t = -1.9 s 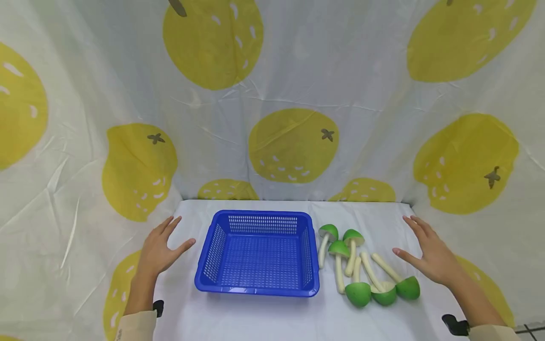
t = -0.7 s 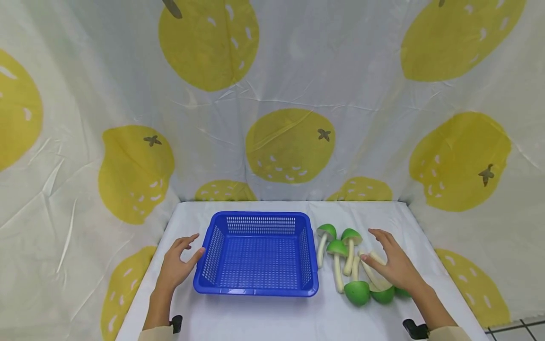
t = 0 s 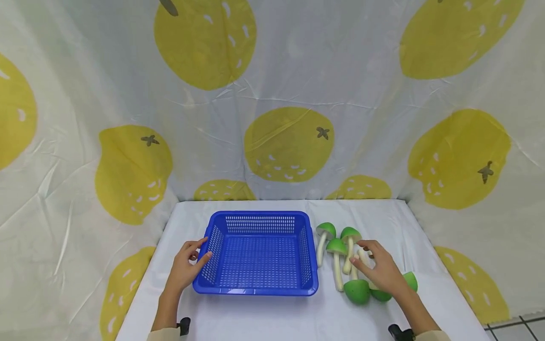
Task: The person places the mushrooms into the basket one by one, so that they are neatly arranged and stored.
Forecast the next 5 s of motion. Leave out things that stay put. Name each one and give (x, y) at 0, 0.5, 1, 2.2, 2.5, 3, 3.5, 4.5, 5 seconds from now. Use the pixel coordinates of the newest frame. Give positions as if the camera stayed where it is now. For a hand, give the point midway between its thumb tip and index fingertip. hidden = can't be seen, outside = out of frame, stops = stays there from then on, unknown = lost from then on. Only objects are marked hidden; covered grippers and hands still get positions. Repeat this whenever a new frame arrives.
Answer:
green-capped toy mushroom: (336, 260) (336, 260) (336, 260) (336, 261) (335, 260) (336, 260) (338, 256) (337, 242) (332, 237)
right hand: (361, 252) (351, 260) (348, 262) (345, 265) (342, 266) (343, 265) (345, 259) (343, 247) (338, 242)

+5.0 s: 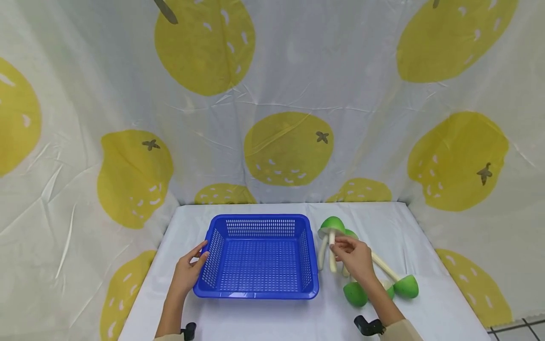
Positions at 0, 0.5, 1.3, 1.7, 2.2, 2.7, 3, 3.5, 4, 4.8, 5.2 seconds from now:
green-capped toy mushroom: (332, 240) (327, 236) (314, 235) (305, 235) (296, 235) (286, 235) (280, 237) (272, 239) (264, 240) (254, 246) (246, 250)
right hand: (338, 244) (333, 241) (321, 238) (312, 238) (302, 239) (291, 239) (285, 241) (277, 243) (269, 244) (259, 251) (252, 254)

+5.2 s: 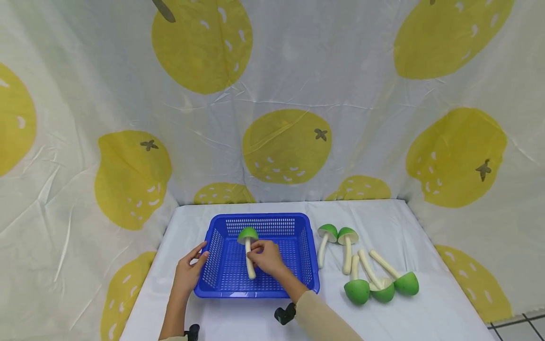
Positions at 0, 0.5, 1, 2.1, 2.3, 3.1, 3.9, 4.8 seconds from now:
green-capped toy mushroom: (248, 249) (247, 252) (246, 257) (255, 259) stops
right hand: (253, 253) (252, 256) (251, 261) (263, 259) (268, 255) (288, 241) (318, 231) (330, 240)

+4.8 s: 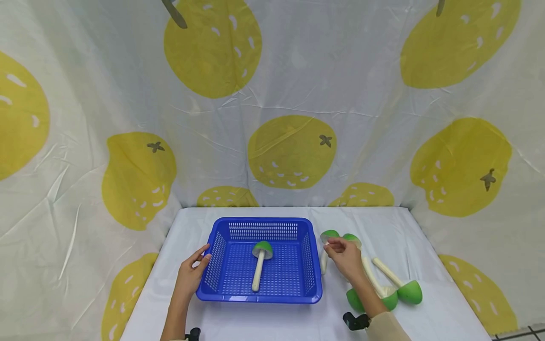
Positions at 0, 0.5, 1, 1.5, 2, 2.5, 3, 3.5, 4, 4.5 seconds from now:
green-capped toy mushroom: (325, 249) (325, 249) (327, 248) (326, 247) (326, 246) (327, 245) (329, 239) (327, 234) (320, 231) (309, 235)
right hand: (333, 245) (334, 249) (333, 251) (331, 253) (332, 251) (333, 250) (334, 243) (331, 238) (324, 236) (313, 240)

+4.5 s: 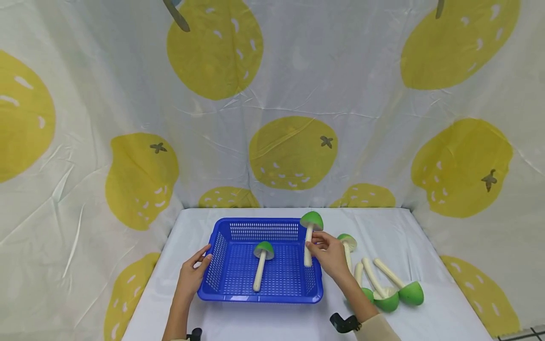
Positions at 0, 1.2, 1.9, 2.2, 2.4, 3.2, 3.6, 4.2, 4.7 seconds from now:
green-capped toy mushroom: (309, 235) (287, 245) (284, 250) (282, 255) (284, 259) stops
right hand: (314, 240) (291, 251) (289, 256) (288, 261) (290, 263) (290, 264) (290, 261) (293, 257) (313, 247)

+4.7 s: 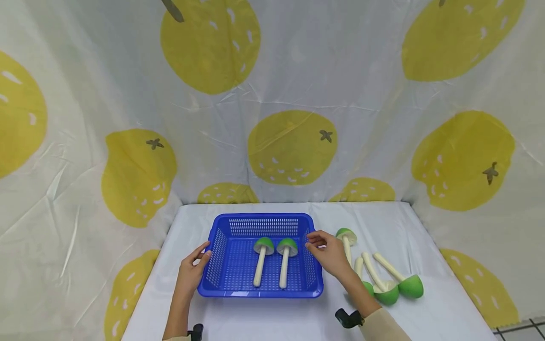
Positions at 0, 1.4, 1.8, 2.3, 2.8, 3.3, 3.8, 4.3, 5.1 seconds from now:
green-capped toy mushroom: (347, 248) (347, 248) (347, 248) (348, 248) (344, 246) (345, 246) (344, 243) (342, 235) (331, 226)
right hand: (313, 242) (349, 241) (354, 244) (354, 250) (351, 251) (351, 249) (351, 246) (348, 240) (336, 231)

